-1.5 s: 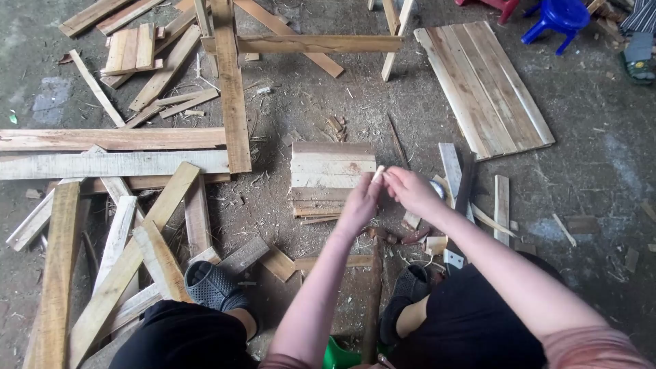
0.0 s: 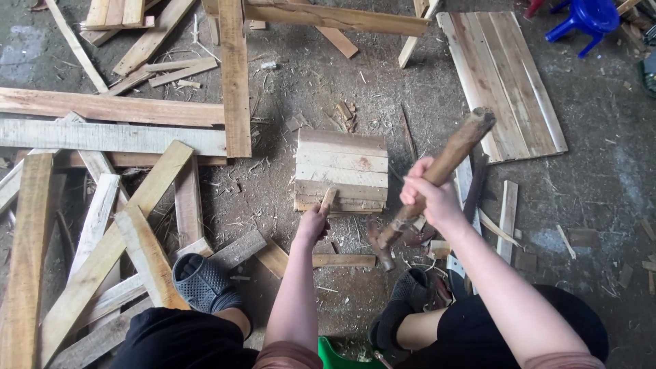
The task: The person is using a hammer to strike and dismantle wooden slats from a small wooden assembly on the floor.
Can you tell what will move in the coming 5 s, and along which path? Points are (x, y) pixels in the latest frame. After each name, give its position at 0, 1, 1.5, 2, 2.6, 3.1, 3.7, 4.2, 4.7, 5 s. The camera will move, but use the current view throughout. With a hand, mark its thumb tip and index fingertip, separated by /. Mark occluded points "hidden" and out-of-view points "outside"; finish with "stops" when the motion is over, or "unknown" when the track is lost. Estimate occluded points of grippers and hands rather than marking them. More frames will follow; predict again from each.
claw hammer with wooden handle: (428, 184) (347, 152) (380, 180) (405, 156) (402, 202) (360, 284) (345, 281) stops
small thin wooden strip: (327, 201) (323, 202) (311, 200) (307, 183) (316, 158) (304, 159) (322, 162) (381, 181) (301, 137) (299, 156)
left hand: (327, 206)/(328, 213) (326, 208)/(328, 213) (316, 206)/(311, 221) (324, 207)/(310, 209) (316, 185)/(310, 186) (314, 180)/(306, 188) (316, 187)/(311, 189) (371, 206)/(365, 204) (308, 158)/(295, 162) (309, 175)/(298, 182)
right hand: (407, 177)/(418, 174) (328, 155)/(330, 143) (367, 191)/(367, 188) (388, 167)/(390, 155) (389, 206)/(389, 205) (341, 303)/(343, 306) (342, 222)/(342, 218) (382, 199)/(381, 202) (414, 182)/(415, 186) (370, 180)/(374, 176)

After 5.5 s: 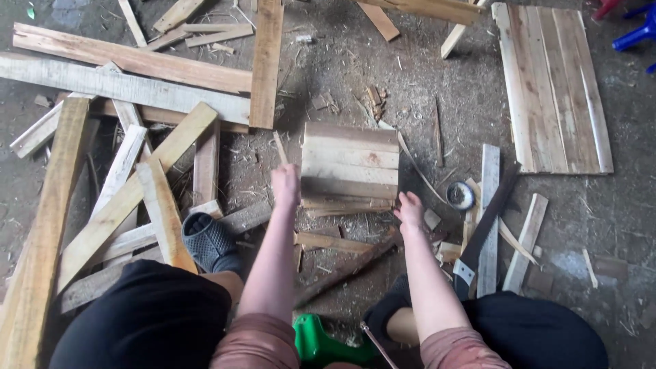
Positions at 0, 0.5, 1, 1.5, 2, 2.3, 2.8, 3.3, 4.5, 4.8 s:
claw hammer with wooden handle: (346, 270) (346, 270) (346, 270) (346, 270) (346, 270) (346, 270) (346, 270) (346, 270) (346, 273) (363, 266)
small thin wooden strip: (281, 151) (299, 253) (304, 241) stops
small slatted wooden assembly: (350, 167) (350, 167) (350, 167) (356, 176) (360, 167) (352, 148) (340, 133) (351, 147) (340, 155) (340, 155)
short plank with split end: hidden hidden hidden hidden hidden (367, 166) (343, 122) (355, 132) (349, 141) (349, 141)
left hand: (292, 167)/(300, 173) (294, 257)/(291, 248) (319, 227)/(314, 221) (323, 212)/(303, 215) (346, 190)/(334, 196) (318, 158)/(318, 174) (288, 144)/(284, 159) (333, 157)/(340, 119) (346, 150)/(306, 106) (283, 143)/(280, 141)
right hand: (400, 191)/(408, 192) (377, 235)/(377, 231) (338, 223)/(344, 221) (341, 225)/(341, 226) (381, 204)/(387, 211) (372, 144)/(381, 145) (379, 110)/(384, 108) (390, 144)/(396, 145) (351, 256)/(366, 261) (377, 240)/(374, 244)

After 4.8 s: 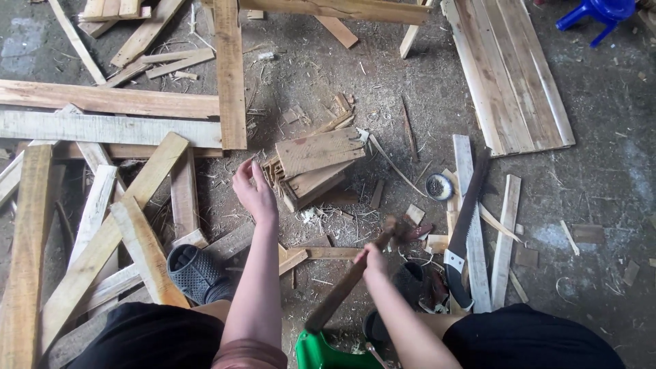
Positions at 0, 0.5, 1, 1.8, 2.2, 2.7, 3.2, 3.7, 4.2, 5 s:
claw hammer with wooden handle: (356, 272) (396, 226) (381, 234) (358, 209) (375, 225) (383, 241) (382, 245) (384, 241) (379, 243) (374, 242)
small slatted wooden assembly: (313, 166) (315, 167) (313, 161) (310, 162) (314, 153) (315, 155) (314, 155) (320, 157) (318, 160) (314, 161)
short plank with split end: (320, 152) (319, 151) (323, 158) (323, 157) (327, 152) (328, 151) (327, 152) (336, 147) (334, 153) (328, 152)
left hand: (256, 164)/(253, 162) (288, 156)/(284, 159) (295, 175)/(287, 179) (298, 178)/(284, 184) (308, 169)/(301, 178) (337, 181)/(314, 144) (331, 181)/(317, 144) (328, 174)/(321, 160) (329, 181)/(324, 143) (315, 149)/(310, 157)
right hand: (366, 244)/(364, 248) (384, 197)/(390, 210) (370, 199)/(376, 205) (349, 204)/(355, 200) (370, 194)/(375, 192) (374, 202)/(378, 198) (373, 201)/(376, 196) (373, 202)/(378, 196) (371, 204)/(374, 195) (365, 207)/(364, 199)

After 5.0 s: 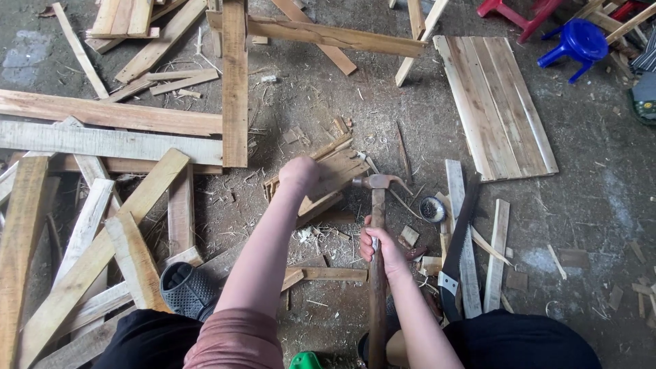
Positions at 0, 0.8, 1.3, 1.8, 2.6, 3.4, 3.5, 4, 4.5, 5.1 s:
claw hammer with wooden handle: (377, 264) (381, 222) (379, 236) (363, 257) (410, 284) (391, 281) (388, 282) (385, 236) (393, 248) (390, 242)
short plank with split end: (331, 174) (333, 166) (348, 151) (315, 112) (324, 193) (314, 203) (316, 207) (319, 207) (325, 202) (323, 200)
left hand: (319, 171)/(313, 178) (307, 165)/(303, 157) (338, 128)/(334, 134) (319, 119)/(297, 128) (316, 210)/(318, 204) (295, 216)/(330, 213) (310, 218)/(329, 217) (299, 214)/(333, 220) (307, 210)/(343, 214) (306, 206)/(342, 208)
right hand: (367, 229)/(365, 221) (352, 212)/(353, 205) (345, 218)/(344, 210) (347, 226)/(350, 227) (390, 230)/(384, 231) (373, 251)/(380, 240) (368, 251)/(374, 241) (365, 180)/(358, 190) (370, 197)/(368, 204) (362, 190)/(360, 198)

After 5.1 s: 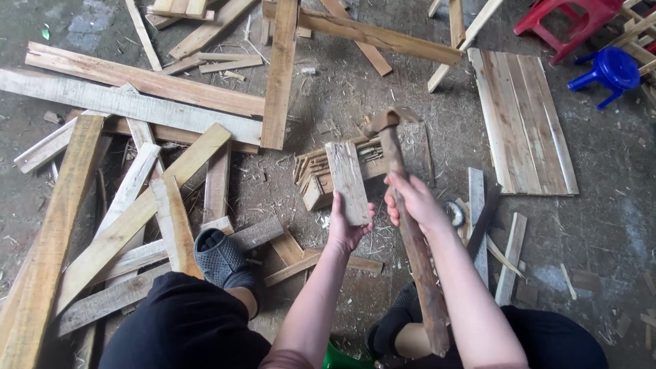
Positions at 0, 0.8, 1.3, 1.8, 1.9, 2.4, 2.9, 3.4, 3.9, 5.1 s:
claw hammer with wooden handle: (410, 225) (414, 246) (417, 243) (412, 235) (407, 235) (418, 222) (422, 227) (433, 246) (406, 255) (398, 258)
short plank with split end: (347, 183) (353, 188) (352, 190) (351, 189) (352, 188) (351, 188) (356, 182) (343, 173) (368, 178) (336, 216)
left hand: (332, 187)/(364, 194) (336, 190)/(370, 198) (335, 193)/(368, 202) (335, 192)/(366, 201) (336, 191)/(366, 201) (337, 192)/(362, 201) (343, 188)/(368, 196) (332, 181)/(358, 183) (383, 198)/(377, 188) (310, 200)/(307, 200)
right hand: (390, 173)/(386, 182) (392, 201)/(388, 210) (395, 193)/(390, 203) (393, 180)/(387, 193) (388, 182)/(383, 195) (391, 162)/(387, 177) (391, 163)/(388, 179) (415, 196)/(409, 208) (398, 213)/(406, 217) (377, 226)/(384, 218)

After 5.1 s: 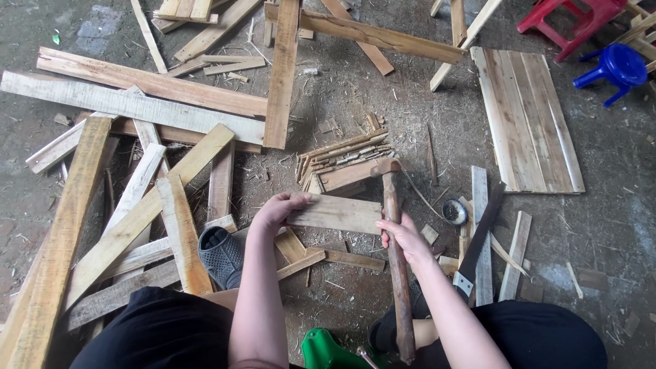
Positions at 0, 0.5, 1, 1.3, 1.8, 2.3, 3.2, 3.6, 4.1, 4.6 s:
claw hammer with wooden handle: (397, 254) (401, 254) (391, 256) (391, 257) (389, 256) (387, 256) (360, 242) (366, 244) (358, 237) (364, 246)
short plank with split end: (334, 213) (298, 187) (292, 179) (287, 185) (288, 188) (288, 191) (289, 186) stops
left hand: (308, 197)/(305, 198) (257, 180)/(260, 188) (251, 182)/(255, 187) (252, 195)/(257, 203) (258, 203)/(261, 208) (250, 189)/(252, 194) (249, 183)/(250, 186) stops
right hand: (376, 222)/(383, 215) (383, 218)/(392, 210) (368, 225)/(373, 216) (369, 223)/(373, 214) (368, 221)/(373, 214) (365, 223)/(368, 216) (338, 197)/(338, 204) (351, 200)/(350, 207) (336, 189)/(339, 197) (340, 195)/(342, 204)

